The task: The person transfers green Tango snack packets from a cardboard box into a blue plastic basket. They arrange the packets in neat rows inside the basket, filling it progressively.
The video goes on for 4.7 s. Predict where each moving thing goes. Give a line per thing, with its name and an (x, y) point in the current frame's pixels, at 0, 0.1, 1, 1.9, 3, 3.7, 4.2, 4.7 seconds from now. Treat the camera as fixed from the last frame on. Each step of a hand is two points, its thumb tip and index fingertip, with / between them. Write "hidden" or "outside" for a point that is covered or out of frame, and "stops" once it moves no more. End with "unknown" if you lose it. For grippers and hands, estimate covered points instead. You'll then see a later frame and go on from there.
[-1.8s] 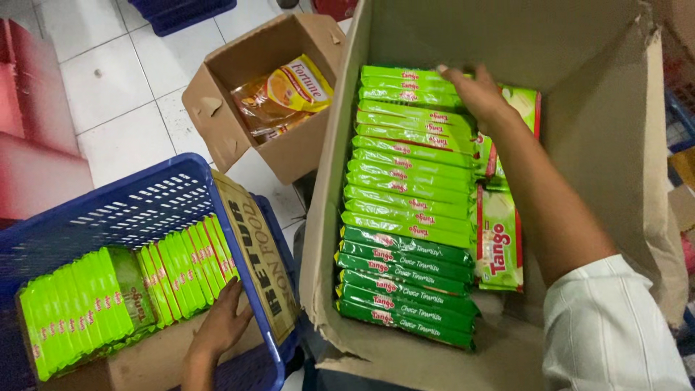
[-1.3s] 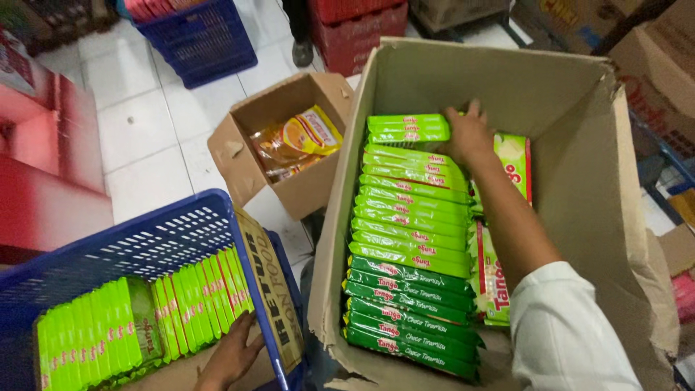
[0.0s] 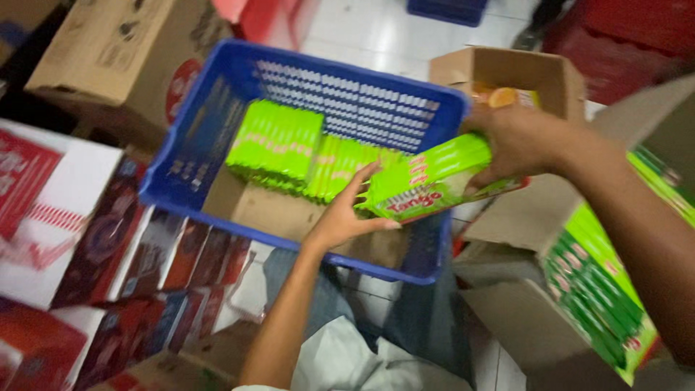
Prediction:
bunch of lime-green Tango packets: (434, 179) (404, 184) (319, 150) (327, 143) (325, 149) (317, 150) stops
bunch of lime-green Tango packets: (660, 194) (660, 194) (660, 194) (660, 194) (660, 194) (660, 194) (660, 194) (661, 181)
left hand: (400, 226)/(388, 167) (384, 218)/(371, 174) (326, 168)/(302, 157) (335, 161)/(318, 136) (348, 167)/(332, 151) (403, 214)/(404, 193) (404, 231)/(409, 223) (407, 230)/(411, 220)
right hand: (466, 190)/(454, 147) (423, 182)/(412, 146) (394, 144)/(400, 125) (393, 150)/(401, 128) (399, 164)/(402, 139) (683, 343)/(680, 333) outside (671, 221)/outside

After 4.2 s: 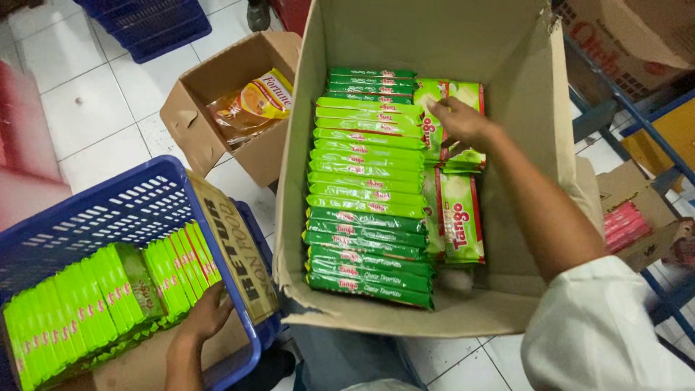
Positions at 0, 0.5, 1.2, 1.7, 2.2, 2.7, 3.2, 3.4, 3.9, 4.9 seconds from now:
bunch of lime-green Tango packets: (369, 117) (359, 106) (367, 102) (127, 196) (90, 324) (126, 282) (119, 266) (123, 268) (144, 265) (145, 268)
left hand: (239, 298)/(244, 282) (241, 295)/(244, 278) (240, 276)/(229, 262) (145, 305)/(161, 272) (67, 336)/(73, 329) (131, 286)/(99, 298) (145, 267)/(102, 263) (138, 270)/(93, 260) (156, 268)/(115, 264) (230, 308)/(232, 296)
right hand: (423, 97)/(431, 105) (388, 131)/(391, 82) (407, 116)/(423, 72) (118, 263)/(157, 187) (95, 301)/(122, 290) (136, 276)/(133, 261) (142, 276)/(140, 260) (133, 284)/(129, 268) (147, 275)/(139, 263) (442, 155)/(443, 164)

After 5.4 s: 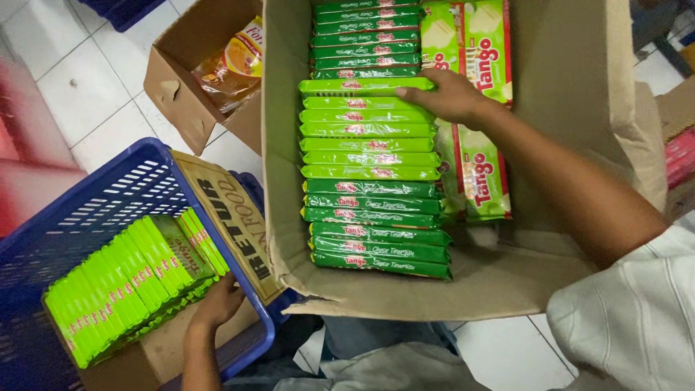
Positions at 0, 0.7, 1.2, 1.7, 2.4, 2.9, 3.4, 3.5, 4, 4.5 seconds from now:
small bunch of lime-green Tango packets: (366, 87) (361, 78) (167, 169) (149, 286) (162, 242) (168, 241) (171, 240) (172, 241) (171, 241) (173, 247)
left hand: (253, 284)/(259, 273) (259, 274)/(254, 262) (123, 294)/(135, 272) (138, 297)/(134, 289) (167, 262)/(148, 257) (181, 259)/(155, 226) (191, 259)/(177, 222) (198, 259)/(191, 226) (219, 250)/(203, 225) (185, 315)/(186, 294)
right hand: (403, 88)/(417, 71) (413, 81)/(415, 47) (201, 203)/(175, 167) (151, 258)/(114, 253) (160, 235)/(127, 215) (204, 239)/(171, 215) (206, 241)/(183, 220) (205, 240)/(183, 218) (194, 230)/(181, 216) (242, 147)/(224, 150)

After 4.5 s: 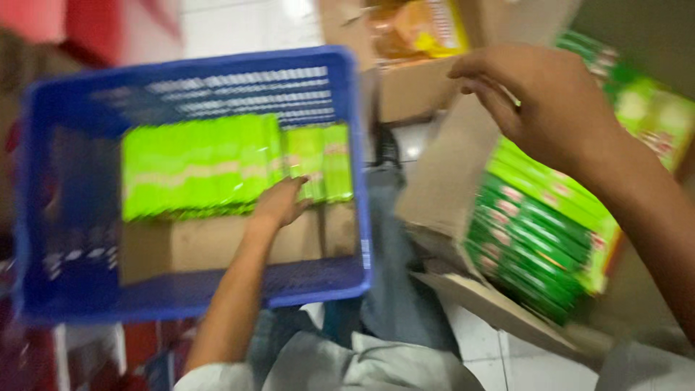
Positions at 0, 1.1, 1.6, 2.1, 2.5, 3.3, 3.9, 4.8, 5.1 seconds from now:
small bunch of lime-green Tango packets: (273, 153) (273, 153) (273, 153) (273, 153) (273, 153) (259, 146) (256, 138) (267, 144) (267, 144)
bunch of lime-green Tango packets: hidden (538, 122) (583, 90) (558, 25) (345, 105) (307, 156) (281, 142) (283, 144) (288, 146)
left hand: (263, 217)/(272, 199) (336, 191)/(340, 177) (337, 182)/(335, 163) (294, 173)/(300, 152) (279, 184)/(290, 168) (265, 174)/(267, 147) (268, 164)/(247, 135) (273, 175)/(262, 147) (274, 193)/(266, 165)
right hand: (490, 98)/(469, 91) (551, 162)/(573, 123) (640, 124)/(687, 42) (597, 67)/outside (353, 93)/(313, 95) (305, 138)/(287, 151) (277, 142)/(265, 142) (279, 140)/(298, 133) (291, 157)/(314, 149)

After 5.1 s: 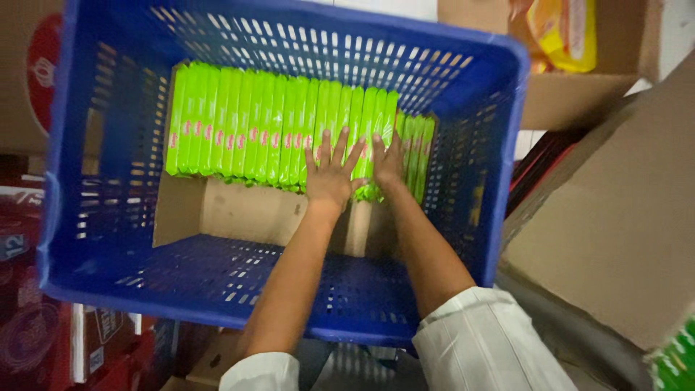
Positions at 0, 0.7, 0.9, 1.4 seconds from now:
bunch of lime-green Tango packets: (378, 141) (391, 153) (391, 153) hidden
left hand: (357, 195)/(354, 160) (392, 225)/(410, 200) (413, 236)/(428, 208) (520, 215)/(517, 179)
right hand: (373, 152)/(396, 146) outside/(662, 156) outside outside

